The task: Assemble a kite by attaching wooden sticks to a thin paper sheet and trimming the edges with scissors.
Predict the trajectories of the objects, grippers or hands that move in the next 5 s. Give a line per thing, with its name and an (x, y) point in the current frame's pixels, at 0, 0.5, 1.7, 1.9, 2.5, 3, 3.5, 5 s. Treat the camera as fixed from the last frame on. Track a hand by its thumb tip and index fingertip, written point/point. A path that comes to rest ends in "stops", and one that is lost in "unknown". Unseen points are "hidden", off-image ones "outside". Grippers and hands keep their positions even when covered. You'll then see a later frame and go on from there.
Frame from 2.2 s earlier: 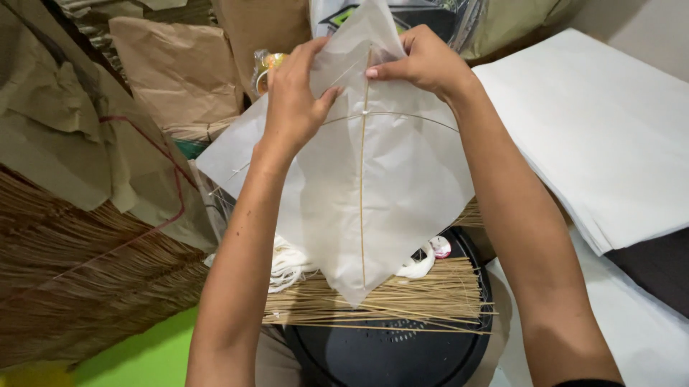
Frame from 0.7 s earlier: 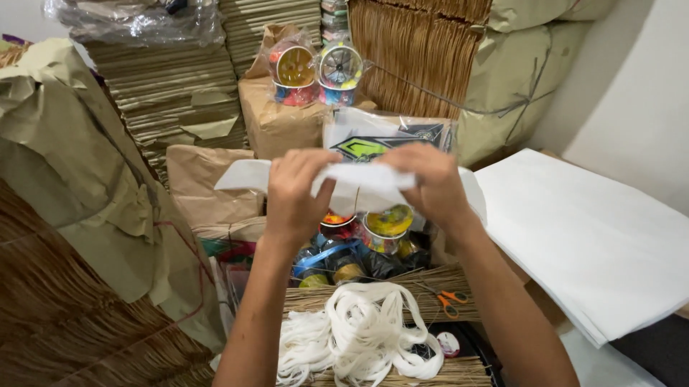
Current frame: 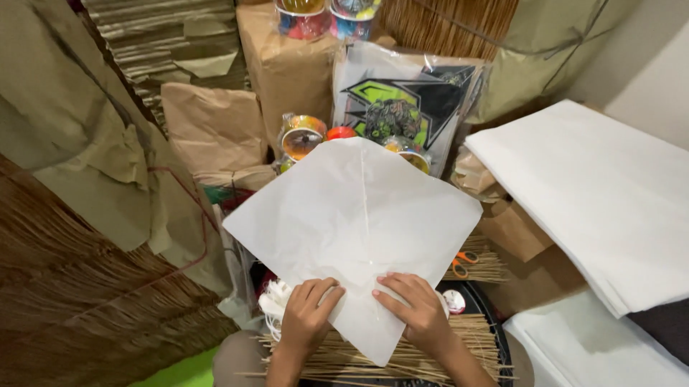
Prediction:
white paper kite with stick frame: (361, 231) (358, 269) (360, 291) (360, 291) (360, 305) (359, 309) (361, 315) (359, 291)
left hand: (332, 292)/(340, 290) (319, 359)/(344, 341) (356, 257)/(355, 231) (359, 251)/(354, 232) (356, 263)/(351, 248) (350, 224)/(341, 212) (341, 221)/(338, 218) (347, 181)/(337, 169)
right hand: (385, 308)/(375, 293) (406, 363)/(370, 341) (361, 264)/(359, 242) (357, 270)/(357, 248) (357, 263)/(357, 245) (352, 244)/(355, 245) (362, 220)/(359, 206) (349, 184)/(352, 167)

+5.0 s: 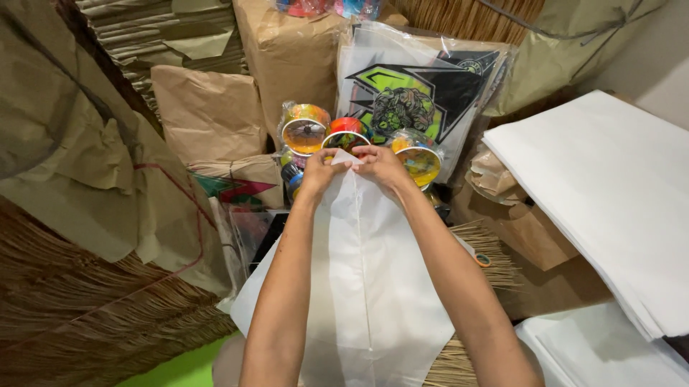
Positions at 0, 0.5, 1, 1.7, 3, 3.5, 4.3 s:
left hand: (349, 165)/(339, 151) (349, 159)/(338, 147) (347, 158)/(337, 146) (345, 158)/(335, 145) (344, 173)/(344, 170) stops

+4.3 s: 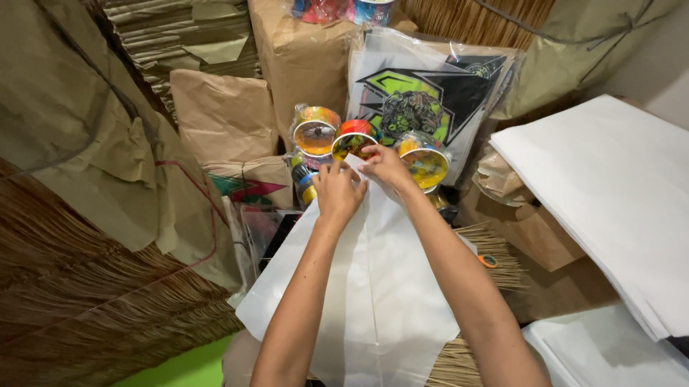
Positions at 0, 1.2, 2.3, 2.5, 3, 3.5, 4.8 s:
white paper kite with stick frame: (368, 279) (369, 274) (366, 266) (366, 268) (363, 282) (363, 297) (367, 288)
left hand: (364, 184)/(357, 183) (363, 177)/(352, 160) (359, 169)/(348, 155) (360, 170)/(350, 156) (369, 229)/(368, 207) (367, 280)/(358, 259) (374, 342)/(372, 340)
right hand: (359, 169)/(361, 150) (361, 162)/(365, 147) (364, 232)/(372, 218) (367, 241)/(370, 226) (373, 272)/(375, 254) (371, 288)/(372, 264) (390, 336)/(397, 333)

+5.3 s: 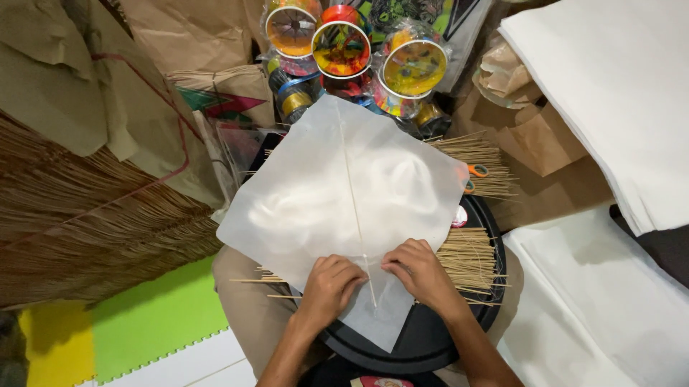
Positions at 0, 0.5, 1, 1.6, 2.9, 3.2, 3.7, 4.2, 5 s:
white paper kite with stick frame: (351, 213) (349, 213) (344, 217) (343, 214) (345, 199) stops
left hand: (366, 277)/(362, 278) (368, 259)/(372, 258) (384, 250)/(383, 234) (360, 245)/(367, 258) (345, 293)/(368, 277) (355, 292)/(360, 287) (359, 297)/(370, 286) (369, 282)/(375, 276) (363, 283)/(369, 281)
right hand: (383, 266)/(385, 266) (379, 256)/(375, 253) (389, 243)/(380, 243) (378, 258)/(377, 255) (411, 283)/(378, 272) (407, 279)/(391, 273) (411, 271)/(406, 271) (409, 268)/(412, 272) (382, 308)/(386, 279)

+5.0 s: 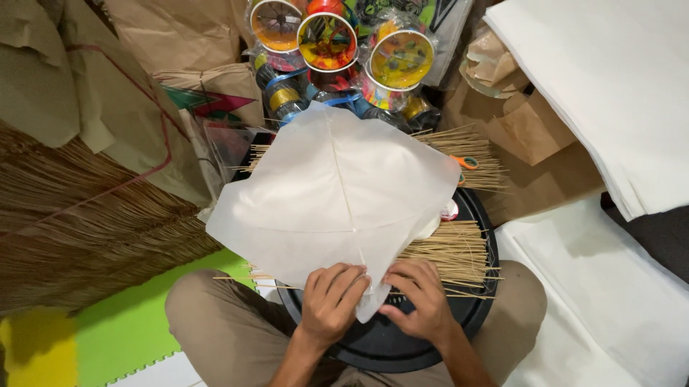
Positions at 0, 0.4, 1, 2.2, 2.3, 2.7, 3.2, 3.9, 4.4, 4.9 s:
white paper kite with stick frame: (340, 202) (338, 203) (343, 204) (341, 199) (342, 199) (342, 198) (343, 198) (342, 197) (345, 141) (335, 84)
left hand: (361, 282)/(367, 280) (357, 282)/(364, 284) (371, 299)/(373, 299) (379, 306)/(360, 304) (390, 325)/(366, 298) (373, 282)/(370, 273) (358, 282)/(361, 282) (365, 283)/(370, 279) (367, 149)/(365, 136) (360, 4)/outside
right hand: (381, 308)/(384, 279) (390, 280)/(388, 277) (386, 267)/(386, 268) (389, 262)/(386, 262) (388, 261)/(387, 262) (388, 260)/(387, 261) (386, 266)/(380, 262) (384, 264)/(384, 267) (394, 154)/(398, 132) (402, 62)/(415, 64)

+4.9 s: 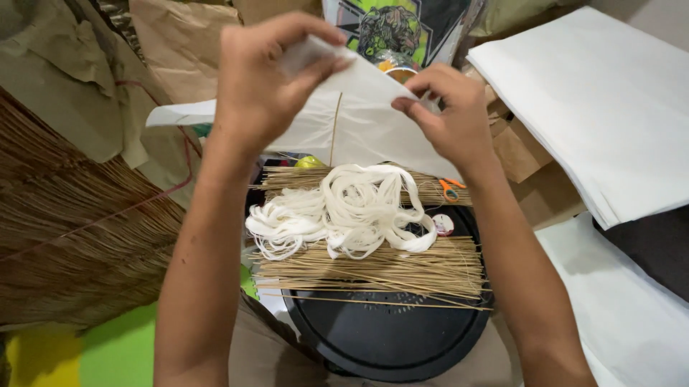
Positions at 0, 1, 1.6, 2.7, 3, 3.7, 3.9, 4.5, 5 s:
white paper kite with stick frame: (336, 116) (339, 234) (345, 238) (352, 251) (349, 248) (380, 211) (395, 155) (212, 149) (340, 186)
left hand: (353, 58)/(345, 43) (397, 309)/(400, 305) (404, 306)/(410, 296) (400, 298)/(399, 277) (399, 298)/(398, 277) (408, 266)/(410, 235) (408, 270)/(385, 219) (376, 255)/(343, 223) (340, 271)/(320, 244)
right hand: (391, 99)/(401, 100) (419, 256)/(414, 262) (428, 265)/(419, 261) (426, 294)/(437, 267) (425, 298)/(429, 270) (423, 268)/(420, 239) (425, 267)/(422, 233) (363, 275)/(338, 244) (356, 287)/(340, 250)

